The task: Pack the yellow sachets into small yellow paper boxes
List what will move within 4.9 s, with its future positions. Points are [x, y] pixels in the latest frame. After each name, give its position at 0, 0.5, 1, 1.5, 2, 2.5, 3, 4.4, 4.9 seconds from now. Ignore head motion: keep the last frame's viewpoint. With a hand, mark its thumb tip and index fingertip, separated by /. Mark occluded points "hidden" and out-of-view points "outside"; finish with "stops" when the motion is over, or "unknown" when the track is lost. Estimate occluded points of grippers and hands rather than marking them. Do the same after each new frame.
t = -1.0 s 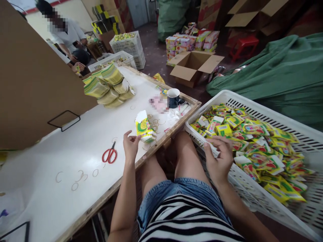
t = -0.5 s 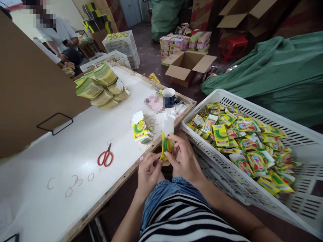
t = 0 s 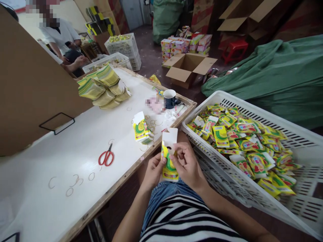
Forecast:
yellow paper box: [170, 160] [169, 154] [173, 169] [171, 164] [171, 162] [176, 159] hidden hidden hidden
yellow paper box: hidden hidden hidden hidden hidden [140, 127] [140, 127] [148, 142] [153, 142]
left hand: [167, 159]/[173, 154] [166, 157]/[157, 143] [170, 171]/[164, 149] [168, 164]/[169, 150] [172, 162]/[169, 146] [174, 156]/[171, 144] [137, 135]/[129, 131] [140, 141]/[149, 135] [150, 142]/[151, 140]
right hand: [172, 155]/[174, 146] [173, 152]/[174, 141] [175, 155]/[173, 156] [171, 158]/[169, 149] [173, 155]/[172, 146] [178, 148]/[175, 144] [201, 137]/[199, 134] [157, 142]/[158, 141] [158, 146]/[159, 151]

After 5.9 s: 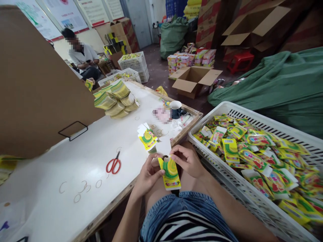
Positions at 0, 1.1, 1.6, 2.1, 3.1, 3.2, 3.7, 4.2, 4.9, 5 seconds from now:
yellow paper box: [170, 171] [175, 166] [199, 159] [230, 150] stops
yellow paper box: [147, 138] [147, 138] [146, 136] [175, 152] [171, 157] [171, 161] [176, 171] [175, 166] [178, 163] [178, 164]
left hand: [166, 171]/[161, 158] [173, 167]/[169, 152] [152, 147]/[153, 143] [169, 171]/[171, 163] [169, 158]/[159, 148] [170, 161]/[159, 147] [174, 172]/[168, 154] [173, 166]/[172, 154] [178, 163]/[175, 150] [178, 163]/[177, 150]
right hand: [172, 156]/[171, 157] [174, 156]/[170, 151] [198, 147]/[195, 144] [181, 153]/[180, 151] [174, 159]/[176, 158] [174, 160]/[176, 151] [178, 159]/[176, 159] [176, 161]/[172, 152] [180, 160]/[178, 149] [181, 159]/[178, 149]

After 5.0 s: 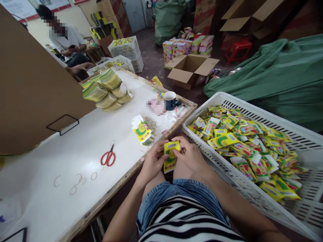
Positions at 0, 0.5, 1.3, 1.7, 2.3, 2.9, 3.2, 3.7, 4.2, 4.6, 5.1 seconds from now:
yellow paper box: [171, 156] [180, 155] [237, 140] stops
yellow paper box: hidden [141, 129] [141, 129] [144, 132] [150, 139] [159, 148] [160, 146] [168, 160] [169, 154] stops
left hand: [170, 155]/[169, 142] [178, 154]/[174, 140] [148, 142]/[148, 138] [146, 146]/[149, 145] [146, 152]/[143, 143] [155, 149]/[159, 146] [161, 152]/[147, 141] [166, 163]/[160, 148] [167, 157]/[163, 144] stops
right hand: [173, 150]/[171, 141] [184, 146]/[180, 140] [160, 137]/[158, 142] [158, 136]/[157, 145] [158, 140]/[160, 147] [161, 154]/[160, 157] [165, 152]/[165, 153] [169, 148]/[168, 152] [169, 151]/[165, 142] stops

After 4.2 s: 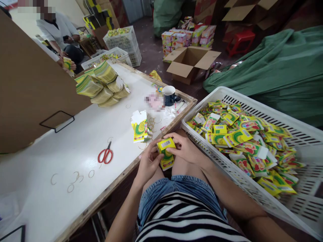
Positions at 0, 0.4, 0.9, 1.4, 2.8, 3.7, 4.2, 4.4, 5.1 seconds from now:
yellow paper box: [167, 153] [167, 155] [166, 154] [209, 131] [244, 147] stops
yellow paper box: [140, 127] [140, 127] [140, 127] [138, 125] [159, 158] [166, 160] [167, 158] [167, 159] [168, 155]
left hand: [165, 155]/[161, 141] [165, 156]/[161, 140] [165, 154]/[160, 139] [156, 145]/[149, 131] [153, 160]/[162, 150] [162, 159]/[160, 148] [163, 158]/[155, 138] [164, 156]/[160, 140] [167, 155]/[162, 141]
right hand: [167, 149]/[164, 140] [165, 148]/[164, 140] [167, 147]/[162, 139] [204, 132]/[200, 127] [164, 150]/[165, 149] [169, 150]/[166, 148] [170, 145]/[167, 133] [175, 144]/[167, 144] [168, 148]/[165, 140]

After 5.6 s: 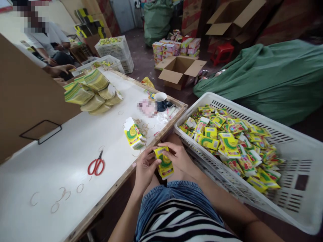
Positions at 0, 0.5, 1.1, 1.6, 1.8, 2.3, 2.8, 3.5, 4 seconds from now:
yellow paper box: [132, 132] [131, 132] [131, 133] [130, 135] [135, 138] [140, 154] [145, 156] [150, 159] [155, 164]
left hand: [162, 160]/[156, 148] [136, 145]/[136, 139] [138, 151]/[139, 143] [134, 149]/[134, 145] [128, 149]/[126, 144] [132, 153]/[138, 143] [141, 156]/[147, 153] [149, 161]/[142, 146] [153, 163]/[145, 145]
right hand: [163, 151]/[157, 146] [183, 140]/[182, 137] [139, 140]/[137, 135] [142, 139]/[140, 137] [147, 139]/[146, 138] [151, 150]/[151, 146] [151, 157]/[151, 155] [155, 155]/[153, 142] [156, 151]/[153, 145]

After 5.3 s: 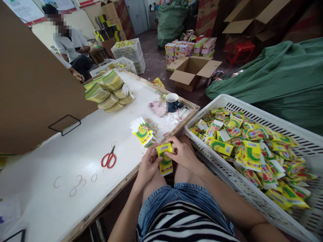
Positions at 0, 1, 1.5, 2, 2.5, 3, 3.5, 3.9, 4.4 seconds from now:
yellow paper box: [143, 133] [152, 138] [165, 159] [165, 155] [169, 158] [172, 165] [170, 160] [172, 160] [177, 162]
left hand: [165, 158]/[161, 145] [148, 153]/[152, 145] [157, 154]/[164, 149] [163, 152]/[163, 149] [166, 161]/[161, 142] [169, 164]/[164, 147] [169, 161]/[165, 147] [170, 161]/[167, 147] [173, 160]/[171, 146]
right hand: [167, 152]/[165, 145] [176, 144]/[170, 147] [170, 154]/[173, 149] [168, 154]/[170, 154] [172, 153]/[170, 142] [174, 147]/[170, 141] [170, 154]/[167, 146] [172, 154]/[169, 146] [179, 149]/[177, 149]

